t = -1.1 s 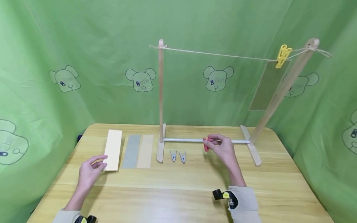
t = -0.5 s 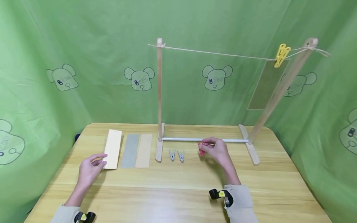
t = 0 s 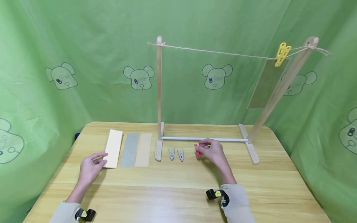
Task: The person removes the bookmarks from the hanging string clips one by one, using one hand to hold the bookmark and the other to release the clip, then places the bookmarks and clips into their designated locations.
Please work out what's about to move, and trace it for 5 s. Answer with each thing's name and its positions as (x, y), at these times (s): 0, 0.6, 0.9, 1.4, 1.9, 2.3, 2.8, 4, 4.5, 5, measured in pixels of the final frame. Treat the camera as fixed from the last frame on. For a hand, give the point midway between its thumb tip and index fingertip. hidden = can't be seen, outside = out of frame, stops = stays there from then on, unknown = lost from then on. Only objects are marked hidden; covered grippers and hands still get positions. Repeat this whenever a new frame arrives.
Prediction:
red clothespin: (197, 151) (192, 155) (191, 156) (190, 157) stops
left hand: (117, 157) (118, 157) (117, 157) (117, 157) (117, 157) (117, 158) (118, 159) (127, 146) (136, 141) (147, 136)
right hand: (205, 145) (200, 149) (199, 150) (197, 151) (197, 150) (197, 151) (198, 150) (207, 137) (214, 133) (220, 130)

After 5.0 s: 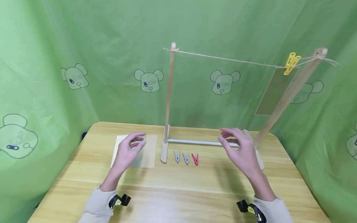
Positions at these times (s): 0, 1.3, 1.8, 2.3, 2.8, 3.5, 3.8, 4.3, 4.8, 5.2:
left hand: (155, 137) (201, 131) (215, 128) (231, 124) (244, 119) (256, 113) (261, 110) (269, 108) stops
right hand: (228, 134) (264, 123) (280, 119) (296, 108) (306, 94) (317, 75) (316, 70) (316, 63) (311, 58) (303, 57)

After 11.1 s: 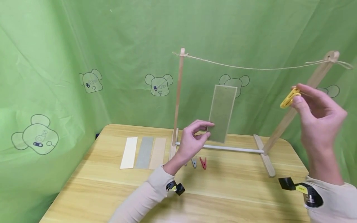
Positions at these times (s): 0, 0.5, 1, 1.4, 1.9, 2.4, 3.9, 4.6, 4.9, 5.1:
olive green bookmark: (221, 114) (211, 116) (201, 118) (195, 120) (187, 121) (176, 121) (148, 116) (136, 115) (135, 119) (132, 121)
yellow clothespin: (290, 98) (284, 107) (278, 113) (274, 119) (269, 125) (261, 130) (248, 135) (241, 136) (238, 137) (237, 137)
left hand: (219, 129) (210, 131) (201, 134) (195, 136) (188, 137) (179, 137) (153, 132) (142, 131) (140, 133) (136, 135)
right hand: (304, 94) (297, 105) (291, 111) (287, 117) (281, 124) (275, 129) (259, 132) (251, 133) (249, 134) (247, 134)

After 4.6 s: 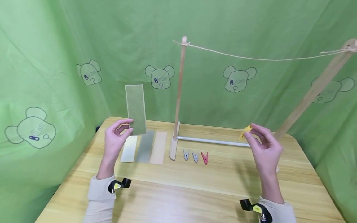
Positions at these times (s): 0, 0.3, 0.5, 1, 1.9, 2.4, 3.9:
olive green bookmark: (136, 110) (134, 113) (132, 115) (124, 121) (116, 131) (116, 136) (115, 147)
yellow clothespin: (245, 132) (242, 134) (241, 133) (239, 135) (231, 142) (227, 147) (218, 158)
left hand: (141, 126) (140, 128) (136, 130) (129, 135) (121, 143) (120, 147) (118, 155)
right hand: (256, 129) (253, 131) (252, 131) (249, 132) (241, 138) (235, 142) (227, 152)

